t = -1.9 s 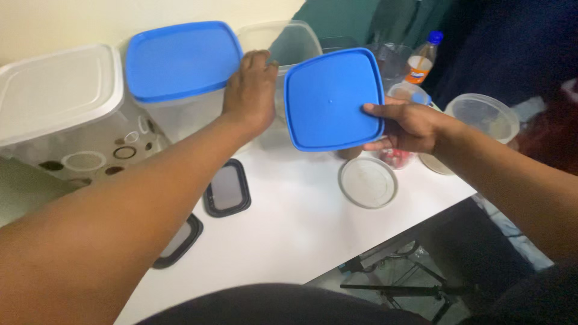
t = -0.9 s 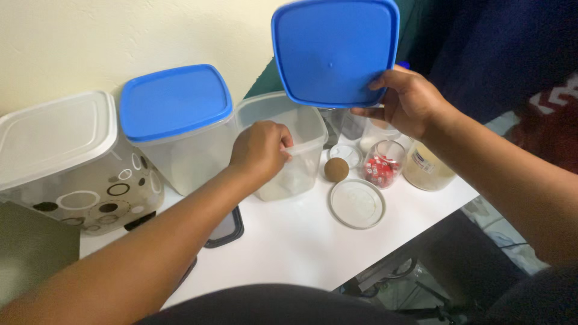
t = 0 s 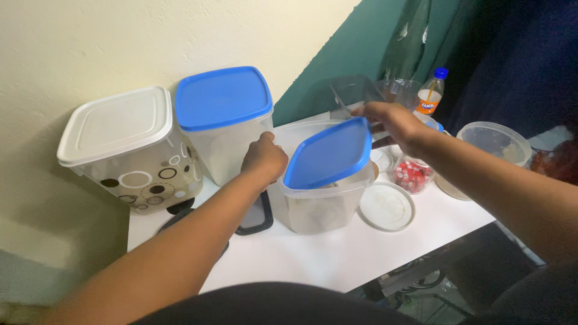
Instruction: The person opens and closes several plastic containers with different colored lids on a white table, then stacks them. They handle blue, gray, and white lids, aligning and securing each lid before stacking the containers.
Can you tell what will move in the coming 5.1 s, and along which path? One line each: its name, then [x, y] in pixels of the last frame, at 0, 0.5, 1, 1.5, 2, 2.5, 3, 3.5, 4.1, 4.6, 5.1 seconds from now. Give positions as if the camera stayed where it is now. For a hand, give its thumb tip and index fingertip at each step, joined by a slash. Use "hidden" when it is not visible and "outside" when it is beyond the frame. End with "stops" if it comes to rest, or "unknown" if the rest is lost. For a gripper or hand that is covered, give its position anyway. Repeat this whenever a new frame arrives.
small square blue lid: [328, 153] [341, 116] [321, 139] [320, 140] [322, 143] [325, 145] [318, 135] [318, 130] [305, 105] [314, 99] [323, 106]
small square clear container: [320, 187] [319, 176] [320, 183] [318, 185] [320, 187] [323, 188] [321, 179] [327, 175] [312, 146] [304, 139] [305, 147]
left hand: [277, 148]/[270, 138] [264, 127]/[275, 132] [282, 134]/[278, 129] [280, 129]/[277, 129] [283, 130]/[282, 126] [283, 129]/[276, 137] [282, 123]/[268, 135] [289, 133]/[279, 148] [286, 123]/[271, 138] [301, 96]/[293, 86] [306, 62]/[299, 70]
right hand: [361, 118]/[351, 119] [371, 96]/[364, 93] [350, 113]/[353, 113] [348, 111]/[356, 121] [345, 110]/[349, 124] [335, 103]/[350, 119] [346, 111]/[354, 123] [348, 111]/[354, 122] [318, 147]/[304, 116] [322, 135]/[313, 113] [337, 147]/[329, 127]

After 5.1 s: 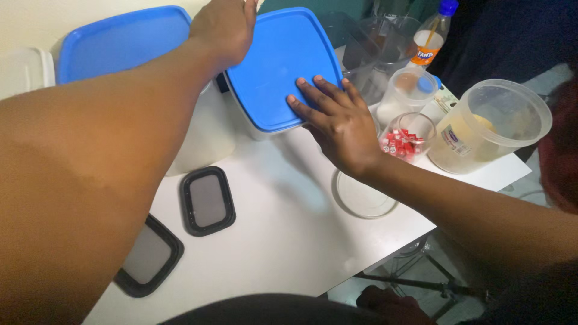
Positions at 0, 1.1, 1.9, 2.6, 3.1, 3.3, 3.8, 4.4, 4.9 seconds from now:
small square blue lid: [282, 69] [247, 37] [244, 42] stops
small square clear container: [264, 125] [268, 91] [262, 94] stops
gray container of green grains: [350, 50] [350, 50] [324, 58] [278, 143] outside outside outside outside outside
large gray-rimmed lid: [146, 255] [146, 255] [146, 255] [146, 255] [137, 245] [145, 240] [141, 255] [194, 199] [249, 208]
left hand: outside/[247, 7] [243, 86]/[247, 59] [241, 122]/[251, 68] [228, 211]/[235, 165] [159, 285]/[165, 257] [160, 290]/[161, 277] [137, 277]/[119, 268] [117, 228]/[114, 222] [229, 262]/[228, 254]
right hand: [304, 127]/[291, 100] [325, 97]/[327, 54] [333, 65]/[333, 60] [323, 112]/[314, 99] [260, 250]/[253, 242] [253, 259]/[246, 252] [242, 282]/[239, 268] [262, 218]/[296, 191] [259, 174]/[274, 166]

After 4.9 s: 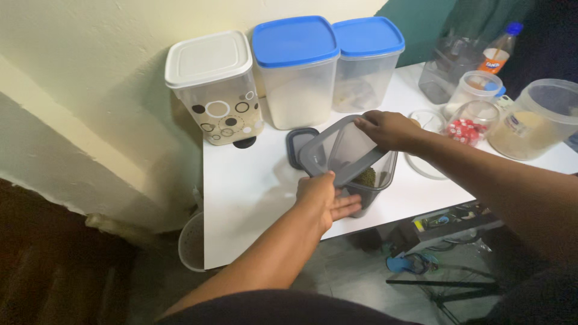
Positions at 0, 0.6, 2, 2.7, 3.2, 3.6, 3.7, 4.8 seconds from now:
gray container of green grains: [366, 176] [341, 175] [336, 166] [299, 172] [236, 150] [244, 135] [245, 134] [237, 151]
large gray-rimmed lid: [344, 150] [334, 147] [333, 143] [300, 152] [235, 130] [238, 117] [238, 116] [213, 138]
left hand: [333, 172]/[324, 179] [311, 165]/[292, 149] [303, 121]/[303, 131] [280, 131]/[273, 122] [248, 128]/[237, 121] [251, 114]/[241, 108] [250, 112]/[241, 106] [380, 165]/[383, 154]
right hand: [360, 122]/[366, 125] [362, 122]/[357, 121] [344, 110]/[363, 121] [314, 119]/[334, 134] [285, 117]/[293, 133] [298, 163]/[324, 134] [300, 164]/[323, 134] [411, 147]/[422, 120]

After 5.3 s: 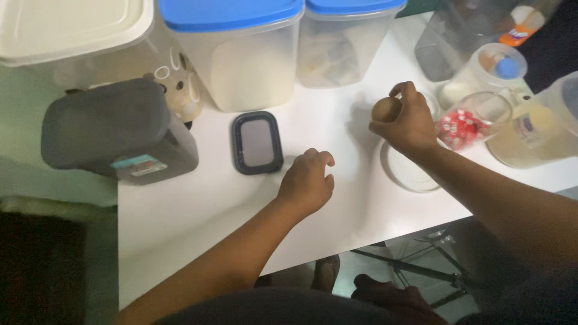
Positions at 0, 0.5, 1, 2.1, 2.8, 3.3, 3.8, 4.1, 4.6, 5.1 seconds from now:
cork ball stopper: [387, 111] [506, 100] [483, 106] [352, 86] [337, 77] stops
glass jar of red candies: [471, 123] [446, 129] [436, 133] [343, 107] [329, 103] stops
round clear jar of grain: [537, 126] [537, 126] [537, 126] [537, 126] [537, 126] [537, 126] [478, 136] [452, 145] [418, 168] [348, 179]
large round white lid: [413, 167] [413, 167] [413, 167] [413, 167] [413, 167] [413, 167] [398, 165] [374, 175] [333, 128] [313, 110]
left hand: [332, 178]/[332, 164] [437, 127]/[449, 103] [429, 136]/[437, 100] [339, 120]/[326, 95] [364, 171]/[357, 156] [416, 193]/[400, 128] [391, 205]/[389, 132] [383, 207]/[390, 139] [367, 135]/[323, 76] [353, 102]/[281, 58]
right hand: [374, 127]/[394, 94] [478, 114]/[521, 86] [460, 124]/[490, 89] [334, 112]/[357, 74] [476, 100]/[496, 88] outside outside/[509, 112] [548, 106]/[479, 125] [502, 127]/[444, 142] [421, 152]/[396, 163]

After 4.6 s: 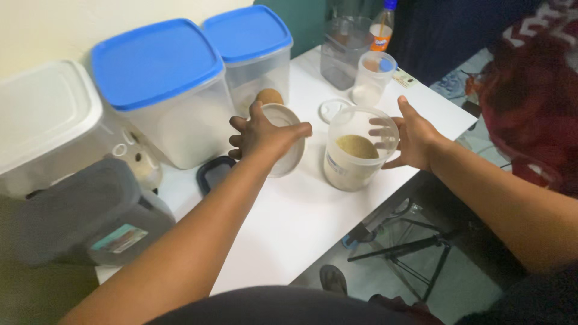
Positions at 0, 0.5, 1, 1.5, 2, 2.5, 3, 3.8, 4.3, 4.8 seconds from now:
round clear jar of grain: [359, 149] [305, 175] [305, 175] [313, 182] [311, 186] [308, 184] [306, 179] [301, 179] stops
large round white lid: [278, 140] [258, 122] [281, 125] [305, 161] [301, 151] [302, 154] [302, 153] [301, 153] stops
left hand: [308, 136]/[256, 103] [281, 110]/[214, 98] [307, 130]/[241, 117] [335, 196]/[287, 162] [322, 193]/[266, 130] [319, 208]/[271, 153] [324, 194]/[278, 148] [327, 192]/[278, 145] [322, 188]/[275, 148] [320, 188]/[276, 147]
right hand: [402, 97]/[371, 124] [354, 134]/[343, 153] [364, 127]/[343, 152] [314, 172]/[324, 125] [320, 188]/[287, 123] [329, 189]/[282, 127] [301, 181]/[282, 126] [313, 194]/[268, 149] [327, 189]/[257, 149] [341, 179]/[258, 149]

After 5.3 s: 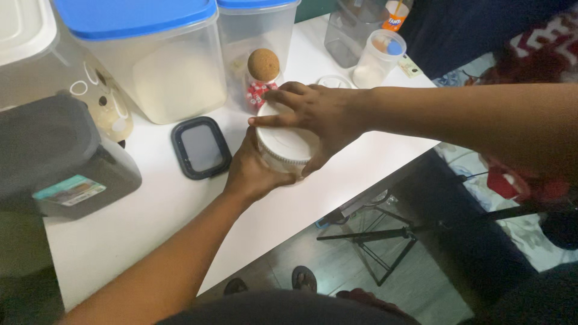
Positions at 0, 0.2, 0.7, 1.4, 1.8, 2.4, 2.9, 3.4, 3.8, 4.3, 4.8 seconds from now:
small dark-rimmed lid: [201, 147] [201, 147] [201, 147] [206, 154] [191, 239] [230, 215] [282, 151] [270, 150] [246, 144] stops
round clear jar of grain: [287, 159] [284, 160] [279, 161] [273, 161] [204, 142] [174, 139] stops
large round white lid: [289, 131] [284, 134] [283, 132] [278, 131] [196, 110] [158, 110] stops
small clear cup of white powder: [377, 60] [377, 60] [377, 60] [377, 60] [377, 60] [377, 60] [377, 60] [381, 61] [343, 112] [316, 132] [318, 123]
left hand: [302, 178]/[263, 122] [305, 180]/[264, 122] [290, 187]/[258, 128] [233, 179]/[185, 146] [213, 277]/[164, 212] [233, 249]/[211, 191] [290, 186]/[260, 141] [278, 186]/[249, 143] [323, 172]/[290, 113] [321, 165]/[285, 104] [324, 156]/[289, 103]
right hand: [309, 176]/[250, 119] [293, 179]/[249, 127] [273, 170]/[249, 117] [274, 175]/[270, 108] [198, 153]/[185, 72] [277, 136]/[287, 101] [355, 120]/[368, 103] [367, 70]/[400, 56] [331, 125]/[362, 103] [345, 124]/[342, 102] [320, 114]/[330, 58]

